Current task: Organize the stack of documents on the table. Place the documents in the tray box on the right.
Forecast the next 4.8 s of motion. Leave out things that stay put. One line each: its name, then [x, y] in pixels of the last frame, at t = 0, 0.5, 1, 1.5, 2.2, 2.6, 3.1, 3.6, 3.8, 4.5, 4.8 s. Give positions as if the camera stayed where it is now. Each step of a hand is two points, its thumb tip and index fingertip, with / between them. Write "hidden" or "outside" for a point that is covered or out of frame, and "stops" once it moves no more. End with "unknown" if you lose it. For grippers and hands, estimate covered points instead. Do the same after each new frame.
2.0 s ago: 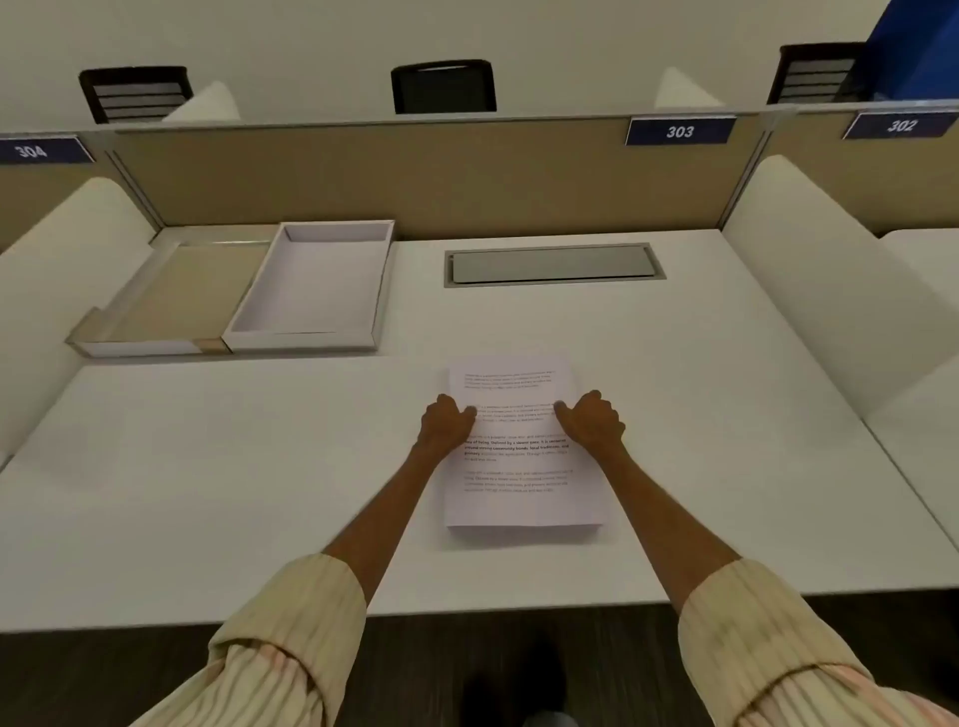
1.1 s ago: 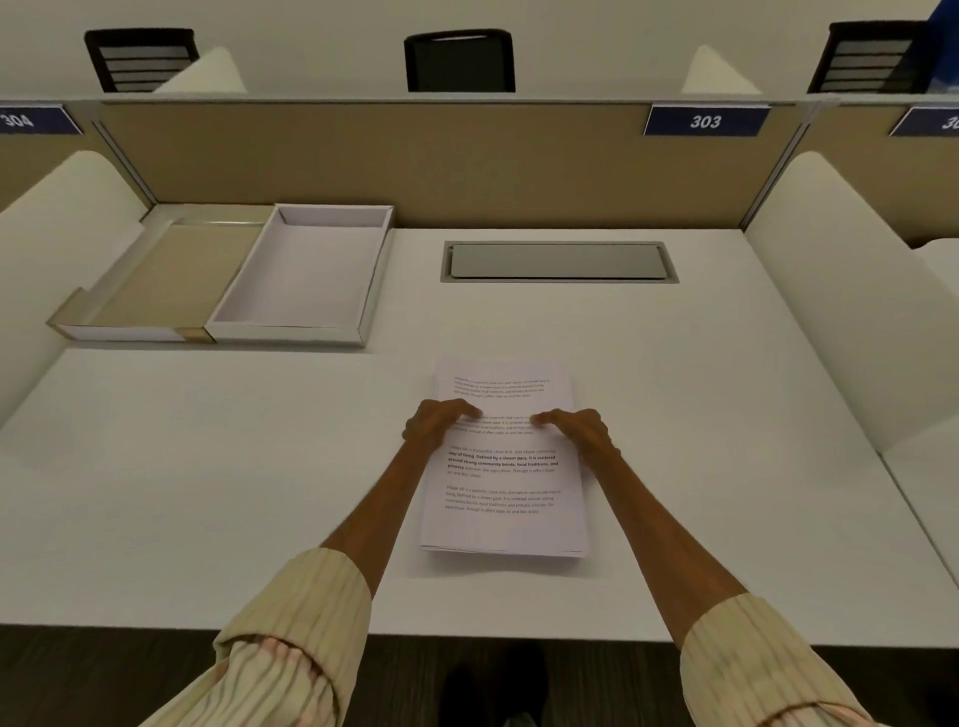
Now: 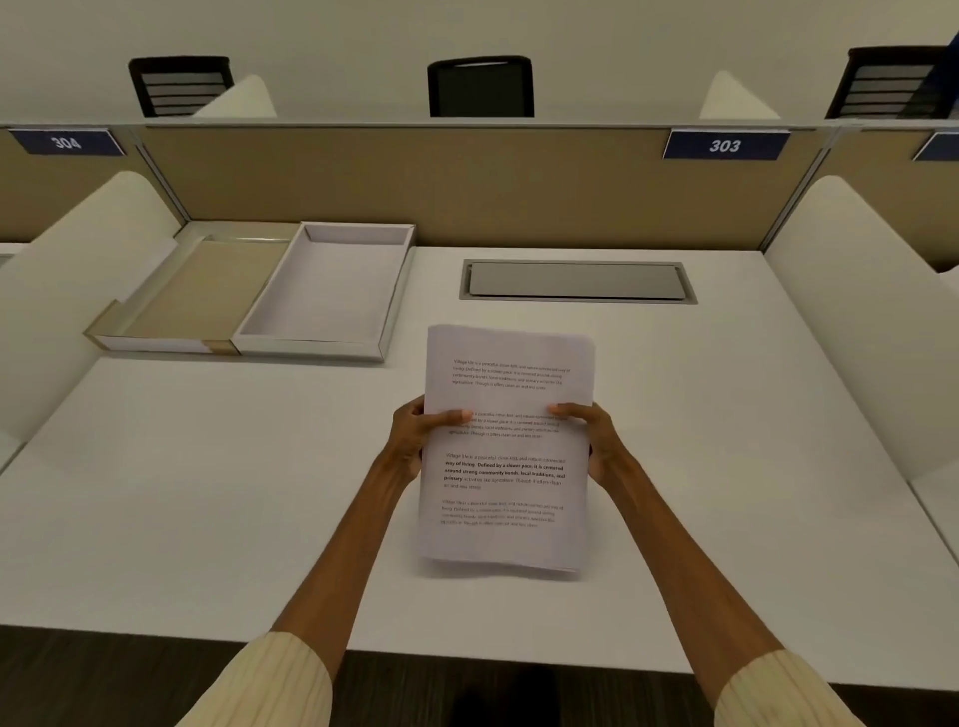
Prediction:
stack of printed documents: [506, 447] [517, 406] [518, 417] [521, 426] [523, 422] [522, 418] [520, 413] [511, 409] [512, 420] [478, 386] [430, 361]
left hand: [473, 421]/[466, 402] [473, 394]/[463, 356] [449, 322]/[452, 330] [451, 311]/[449, 327] [492, 405]/[475, 376] [494, 403]/[481, 362] [492, 398]/[484, 359] [488, 418]/[471, 400] [486, 422]/[471, 417] [441, 366]/[429, 387] [373, 346]/[378, 360]
right hand: [546, 415]/[542, 399] [572, 387]/[568, 363] [617, 317]/[605, 356] [656, 314]/[602, 345] [560, 391]/[583, 367] [549, 412]/[561, 376] [549, 416]/[559, 385] [544, 408]/[549, 403] [542, 409]/[550, 414] [512, 356]/[516, 374] [466, 338]/[471, 347]

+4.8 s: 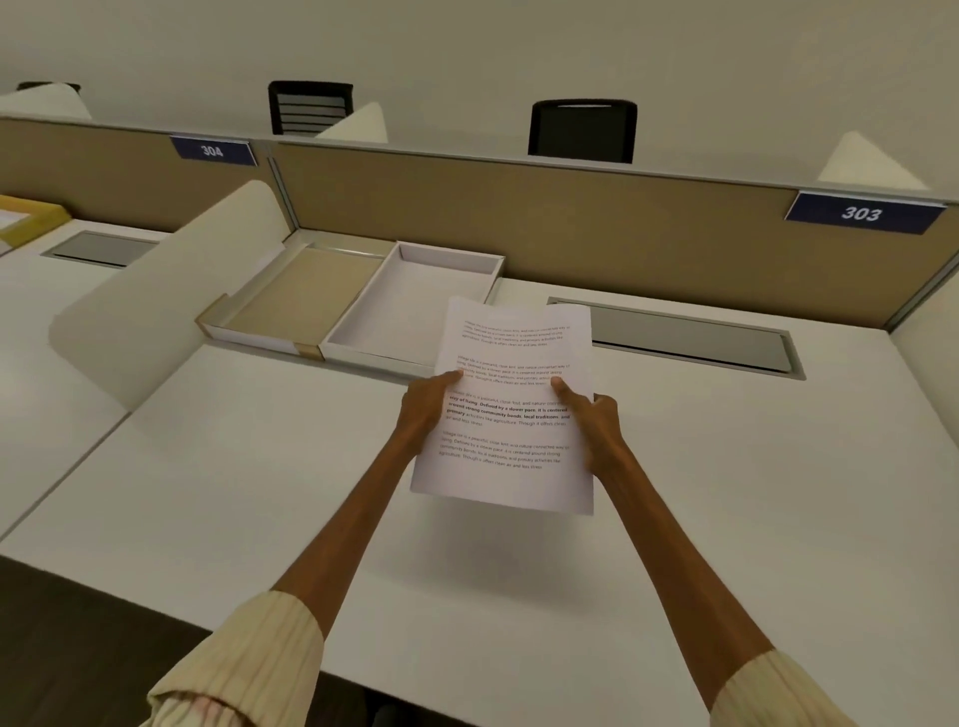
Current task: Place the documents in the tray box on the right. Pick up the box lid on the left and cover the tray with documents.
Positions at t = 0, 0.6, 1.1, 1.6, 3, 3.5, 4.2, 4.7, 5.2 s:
stack of printed documents: [511, 402] [404, 314] [415, 287] [413, 290] [416, 303] [399, 295] stops
left hand: [457, 378]/[458, 392] [368, 301]/[377, 306] [386, 277]/[389, 285] [387, 285]/[388, 292] [401, 317]/[383, 295] [352, 286]/[349, 276] [220, 314]/[210, 301] [241, 322]/[244, 336] [238, 306]/[182, 293]
right hand: [553, 385]/[554, 393] [445, 312]/[448, 318] [447, 283]/[456, 293] [443, 286]/[451, 297] [446, 309]/[475, 303] [400, 285]/[426, 275] [285, 351]/[300, 323] [293, 347]/[284, 342] [291, 342]/[283, 336]

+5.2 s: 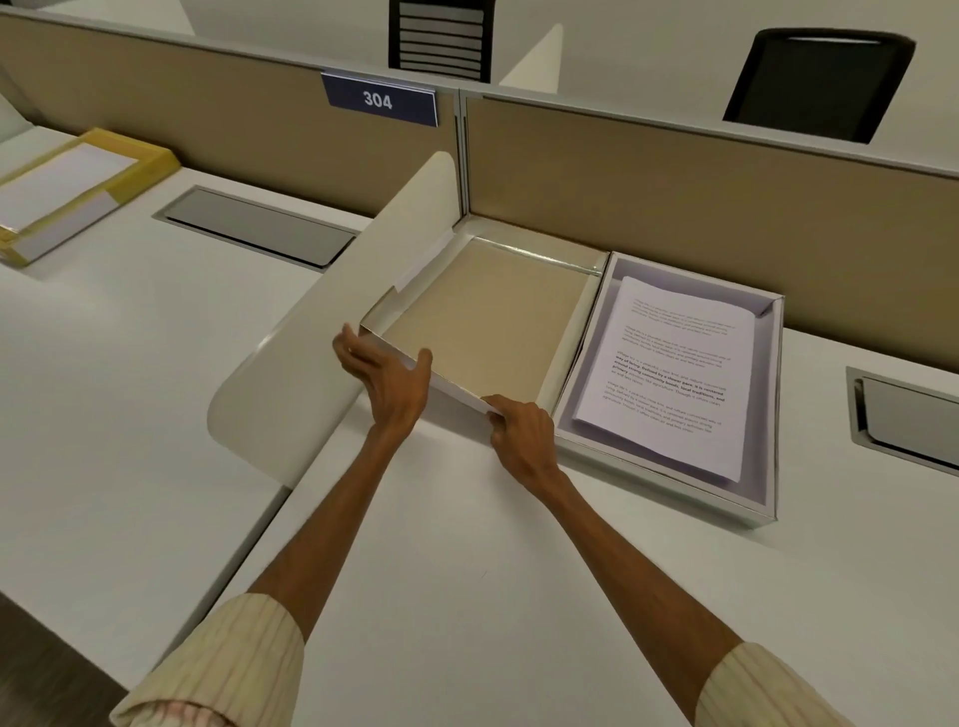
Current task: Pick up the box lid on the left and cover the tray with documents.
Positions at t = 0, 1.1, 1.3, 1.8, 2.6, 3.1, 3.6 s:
gold and white box lid: [485, 315] [567, 283] [592, 288] [635, 308] [682, 356] [676, 375] [671, 381]
left hand: [430, 355]/[357, 330] [556, 340]/[494, 284] [593, 351]/[545, 300] [580, 353]/[552, 381] [623, 379]/[559, 371] [599, 389]/[566, 378] [573, 376]/[566, 394]
right hand: [501, 416]/[484, 401] [517, 229]/[576, 172] [563, 229]/[611, 182] [693, 260]/[755, 210] [797, 353]/[812, 340] [771, 396]/[795, 382] [759, 403]/[790, 386]

